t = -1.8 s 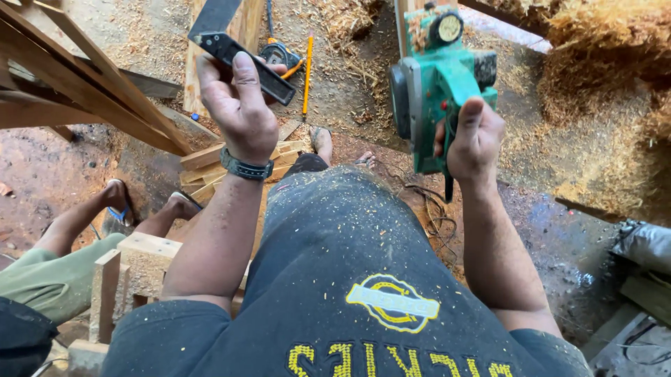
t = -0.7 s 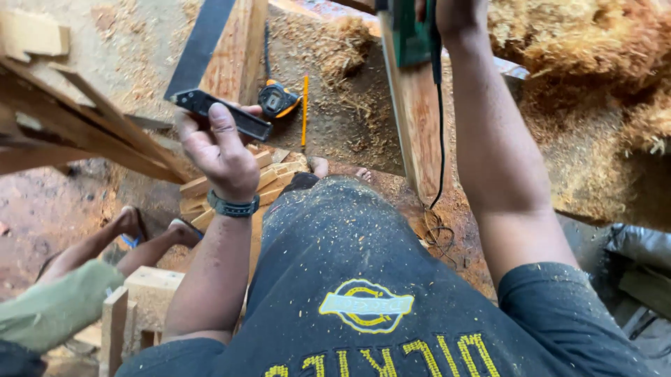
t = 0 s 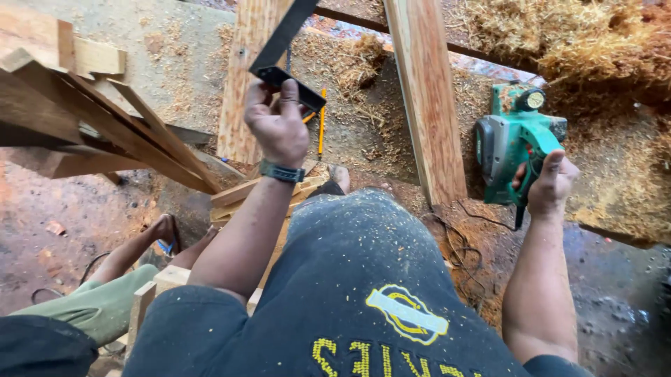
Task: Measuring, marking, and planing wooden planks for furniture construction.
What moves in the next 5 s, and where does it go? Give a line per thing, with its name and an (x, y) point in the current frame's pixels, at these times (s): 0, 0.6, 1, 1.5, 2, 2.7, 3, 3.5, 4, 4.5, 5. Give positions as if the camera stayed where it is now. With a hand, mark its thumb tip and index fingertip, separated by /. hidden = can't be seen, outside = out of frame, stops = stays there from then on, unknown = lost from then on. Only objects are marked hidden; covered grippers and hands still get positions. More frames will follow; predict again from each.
green electric planer: (519, 145) (521, 149) (521, 149) (521, 149) (521, 149) (521, 149) (521, 149) (521, 149) (523, 164) (449, 181) (435, 117)
try square with black handle: (275, 61) (276, 14) outside outside outside (456, 31) (477, 77) (281, 113) (276, 123) (259, 92) (252, 73)
planed wooden block: (425, 94) (428, 85) (441, 21) outside outside (437, 68) (444, 99) (426, 100) stops
left hand: (288, 80)/(283, 82) (286, 36)/(280, 37) outside outside outside (391, 65)/(398, 58) (400, 112)/(398, 105) (288, 143)/(285, 144) (285, 148)/(281, 154) (270, 118)/(265, 124) (259, 105)/(256, 109)
right hand: (557, 149)/(531, 168) (423, 195)/(462, 186) (409, 189)/(483, 191) (378, 158)/(474, 113) (374, 161)/(464, 121) (398, 159)/(481, 121) (419, 182)/(484, 152) (514, 189)/(541, 173) (562, 158)/(525, 179) (474, 192)/(453, 212) (455, 104)/(428, 147)

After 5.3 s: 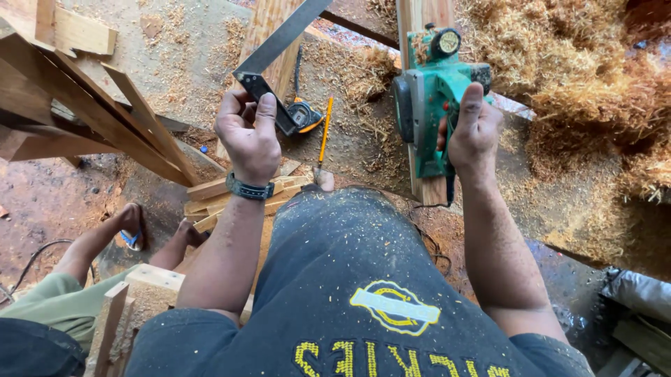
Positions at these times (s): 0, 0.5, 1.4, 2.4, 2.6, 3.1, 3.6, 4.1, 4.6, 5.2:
green electric planer: (440, 105) (428, 28) (516, 110) (519, 164) stops
try square with black handle: (262, 60) (237, 51) (198, 54) (324, 41) (341, 6) (414, 3) (423, 5) (415, 6) (371, 49) (379, 61)
planed wooden block: (421, 21) (421, 21) (421, 21) (444, 108) (471, 116) (476, 101) (487, 83) (485, 96) (508, 100) (447, 129)
left hand: (267, 94)/(264, 98) (243, 87)/(239, 95) (213, 97)/(206, 104) (332, 69)/(325, 66) (346, 39)/(344, 32) (399, 26)/(398, 21) (409, 22)/(410, 19) (406, 23)/(410, 21) (375, 74)/(371, 83) (457, 98)/(468, 119)
right hand: (476, 84)/(438, 126) outside/(441, 23) (571, 102)/(534, 133) (417, 194)/(457, 183) (429, 206)/(481, 208) (400, 216)/(495, 176) (424, 219)/(516, 181) (421, 225)/(512, 189) (522, 210)/(619, 191) (436, 238)/(520, 188)

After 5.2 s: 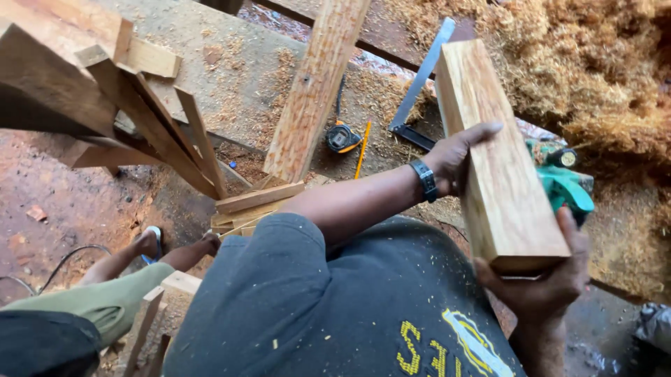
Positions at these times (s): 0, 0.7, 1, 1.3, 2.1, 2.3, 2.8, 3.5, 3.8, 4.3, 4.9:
planed wooden block: (498, 157) (291, 96) (260, 83) (265, 77) (263, 41) (263, 41) outside (273, 0) (261, 2) (247, 44) (185, 59)
speckled wooden block with knot: (317, 84) (317, 84) (317, 84) (317, 84) (330, 45) (324, 51) (319, 51) (305, 76) (297, 79) (299, 35) (240, 46)
left hand: (500, 129)/(507, 148) (298, 75)/(283, 43) (272, 85)/(224, 49) (267, 58)/(241, 37) (337, 94)/(290, 38) (326, 90)/(301, 57) (321, 75)/(275, 11) (345, 23)/outside (334, 22)/outside (299, 102)/(285, 50) (247, 61)/(222, 3)
right hand: (480, 260)/(567, 215) (524, 246)/(557, 232) (507, 239)/(539, 221) (491, 233)/(511, 214) (446, 232)/(461, 218) (441, 233)/(453, 220) (445, 227)/(459, 217) (425, 235)/(441, 227) (426, 228)/(441, 219) (413, 208)/(423, 192) (364, 174)/(355, 156)

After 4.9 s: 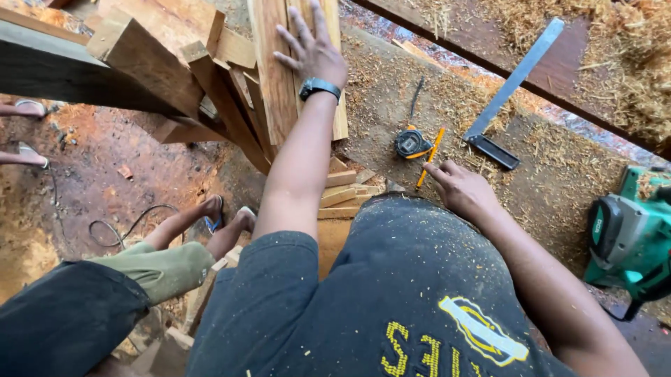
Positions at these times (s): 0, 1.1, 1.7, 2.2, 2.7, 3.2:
try square with black handle: (498, 99) (498, 99) (498, 99) (537, 113) (515, 145) (551, 50)
planed wooden block: (273, 58) (277, 97) (265, 48) stops
speckled wooden block with knot: (325, 47) (317, 95) (306, 36) stops
black and orange tape measure: (412, 143) (412, 143) (412, 143) (397, 138) (380, 121) (436, 175)
orange pencil: (430, 157) (459, 164) (535, 169) (548, 177) (562, 187) (604, 65)
left hand: (328, 60)/(313, 3) (340, 132)/(280, 108) (392, 147)/(373, 112) (411, 142)/(409, 122) (400, 119)/(388, 102) (453, 181)/(450, 163)
right hand: (432, 186)/(424, 166) (452, 171)/(451, 167) (530, 174)/(534, 169) (518, 187)/(532, 181) (557, 190)/(563, 190) (597, 73)/(587, 79)

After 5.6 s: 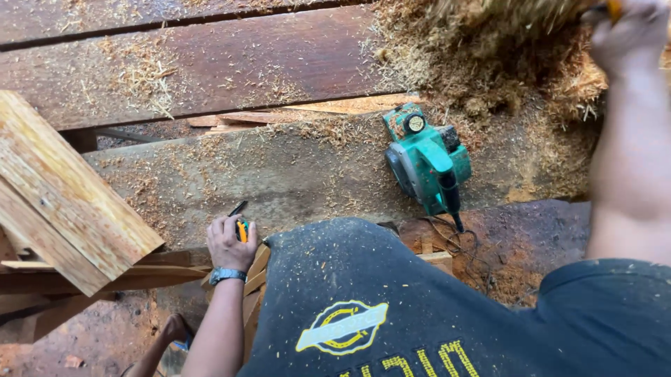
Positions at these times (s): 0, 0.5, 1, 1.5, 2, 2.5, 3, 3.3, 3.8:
try square with black handle: (589, 13) (496, 34) (485, 48) (455, 61) (502, 101) (368, 141) (193, 192) (182, 191) (195, 189)
black and orange tape measure: (241, 229) (241, 232) (242, 230) (242, 230) (246, 230) (308, 213) hidden hidden hidden
orange pencil: (613, 9) (587, 29) (528, 25) (497, 41) (577, 102) (466, 132) (291, 176) (240, 186) (224, 200)
pile of wood shavings: (503, 47) (497, 37) (500, 62) (547, 71) (530, 69) (473, 80) hidden hidden hidden
left hand: (251, 223)/(238, 217) (251, 224)/(238, 219) (252, 224)/(238, 219) (252, 224)/(240, 219) (257, 223)/(243, 218) (306, 201)/(303, 183) (217, 221)/(220, 232) (197, 220)/(176, 212) (204, 229)/(168, 211)
right hand: (601, 4)/(588, 6) (570, 33)/(572, 46) (508, 28)/(542, 2) (481, 53)/(497, 52) (561, 104)/(564, 109) (429, 136)/(440, 150) (265, 190)/(268, 177) (227, 206)/(222, 171) (248, 204)/(248, 188)

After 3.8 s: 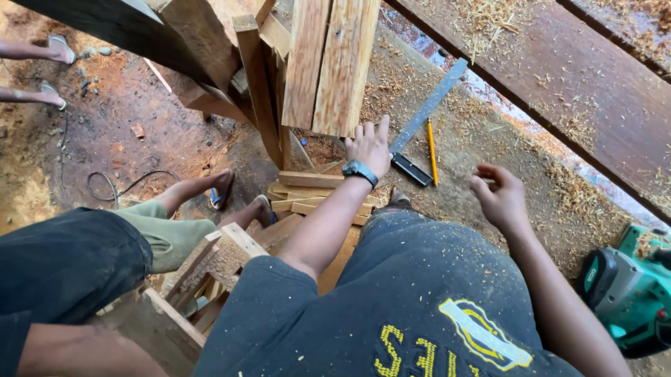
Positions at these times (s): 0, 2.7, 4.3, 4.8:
long wooden plank: (199, 42) (199, 136) (243, 291) (469, 201)
left hand: (390, 155)/(384, 117) (144, 132)/(137, 138) unknown
right hand: (472, 179)/(479, 166) (512, 234)/(523, 218) (410, 328)/(396, 246) (497, 276)/(532, 230)

